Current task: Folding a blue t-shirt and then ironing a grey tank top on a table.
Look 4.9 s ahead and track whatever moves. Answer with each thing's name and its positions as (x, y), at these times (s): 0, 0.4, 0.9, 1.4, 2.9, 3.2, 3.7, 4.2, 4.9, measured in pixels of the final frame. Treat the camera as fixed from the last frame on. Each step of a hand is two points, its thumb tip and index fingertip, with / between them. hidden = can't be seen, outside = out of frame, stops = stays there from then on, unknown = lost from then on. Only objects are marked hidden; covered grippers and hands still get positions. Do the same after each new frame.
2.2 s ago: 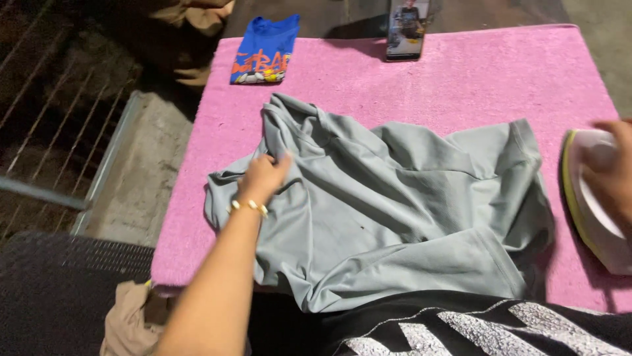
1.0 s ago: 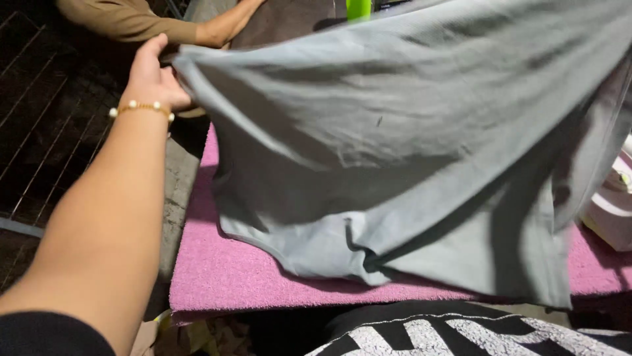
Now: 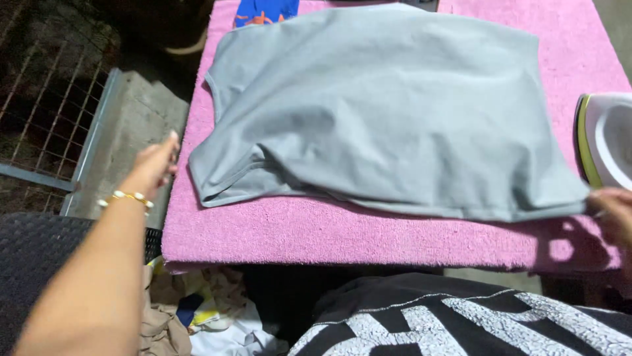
grey tank top: (380, 114) (375, 126) (376, 138) (370, 148) (356, 154) (358, 156) (358, 156) (358, 156) (356, 164)
left hand: (174, 136)/(178, 153) (203, 194)/(186, 219) (172, 227)/(176, 225) (189, 230)/(171, 256) (164, 246)/(161, 251) (172, 246)/(152, 249) (376, 240)/(355, 204) (216, 227)/(179, 226) (61, 206)/(77, 210)
right hand: (585, 203)/(581, 204) (561, 211)/(568, 221) (586, 237)/(592, 252) (572, 248)/(581, 267) (575, 264)/(586, 275) (567, 244)/(577, 241) (456, 248)/(452, 217) (547, 257)/(580, 248) unknown

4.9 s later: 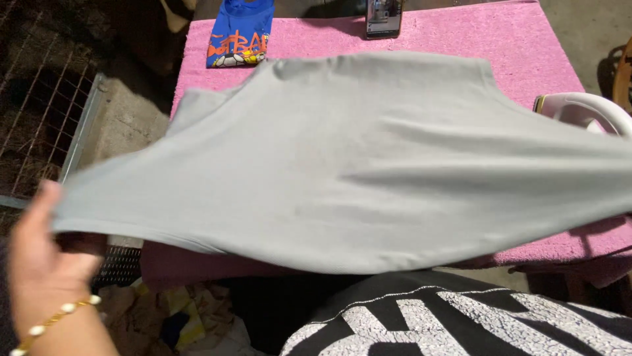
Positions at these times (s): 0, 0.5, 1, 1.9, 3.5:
grey tank top: (346, 158) (360, 158) (370, 158) (362, 174) (369, 177)

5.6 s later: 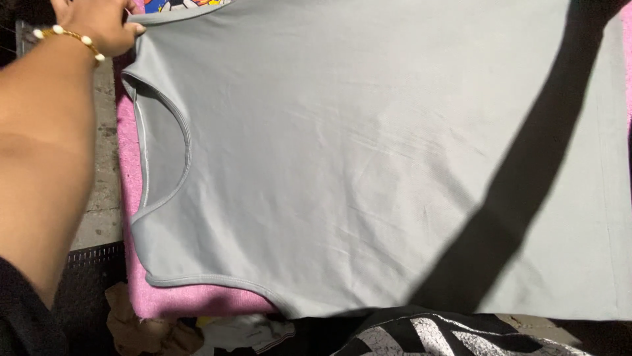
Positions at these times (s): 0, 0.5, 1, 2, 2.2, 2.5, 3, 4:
grey tank top: (380, 148) (380, 154) (380, 154) (374, 153) (369, 169) (370, 167) (377, 167) (371, 137)
left hand: (143, 31)/(132, 21) (267, 191)/(241, 157) (172, 270)/(143, 253) (152, 268)/(146, 276) (149, 271)/(142, 278) (145, 267)/(138, 279) (150, 271)/(141, 283) (160, 181)/(153, 181)

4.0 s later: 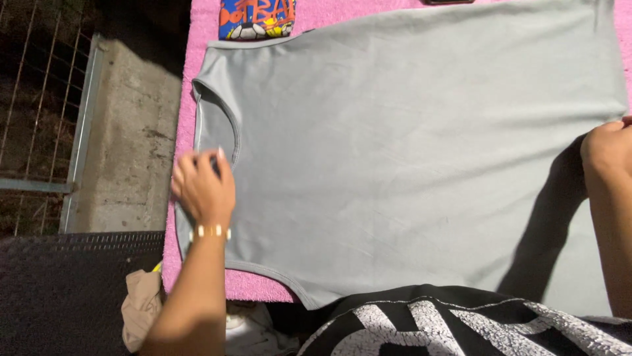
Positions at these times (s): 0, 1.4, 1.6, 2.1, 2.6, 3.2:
left hand: (222, 154)/(214, 155) (214, 85)/(201, 70) (243, 107)/(224, 86) (290, 103)/(272, 78) (320, 69)/(314, 41) (414, 114)/(406, 79)
right hand: (616, 122)/(622, 123) (592, 117)/outside (548, 93)/(568, 64) unknown

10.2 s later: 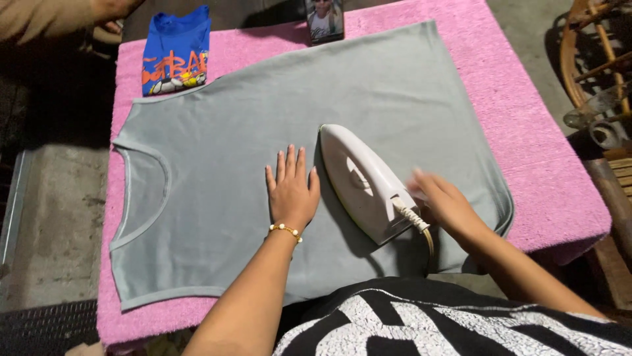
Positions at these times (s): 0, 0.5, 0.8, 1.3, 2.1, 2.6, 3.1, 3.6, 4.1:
white and green clothes iron: (365, 185) (365, 185) (365, 185) (365, 185) (368, 181) (384, 204) (382, 177) (401, 197) (418, 206)
left hand: (314, 172)/(301, 149) (317, 171)/(304, 148) (313, 175)/(301, 151) (309, 227)/(308, 213) (369, 260)/(367, 272) (317, 198)/(297, 175) (323, 200)/(305, 176) (335, 198)/(315, 171) (362, 191)/(345, 162)
right hand: (417, 185)/(412, 192) (508, 237)/(489, 228) (447, 271)/(424, 260) (421, 178)/(411, 171) (366, 175)/(370, 144) (354, 172)/(365, 188) (358, 141)/(369, 162) (379, 164)/(393, 188) (397, 169)/(406, 188)

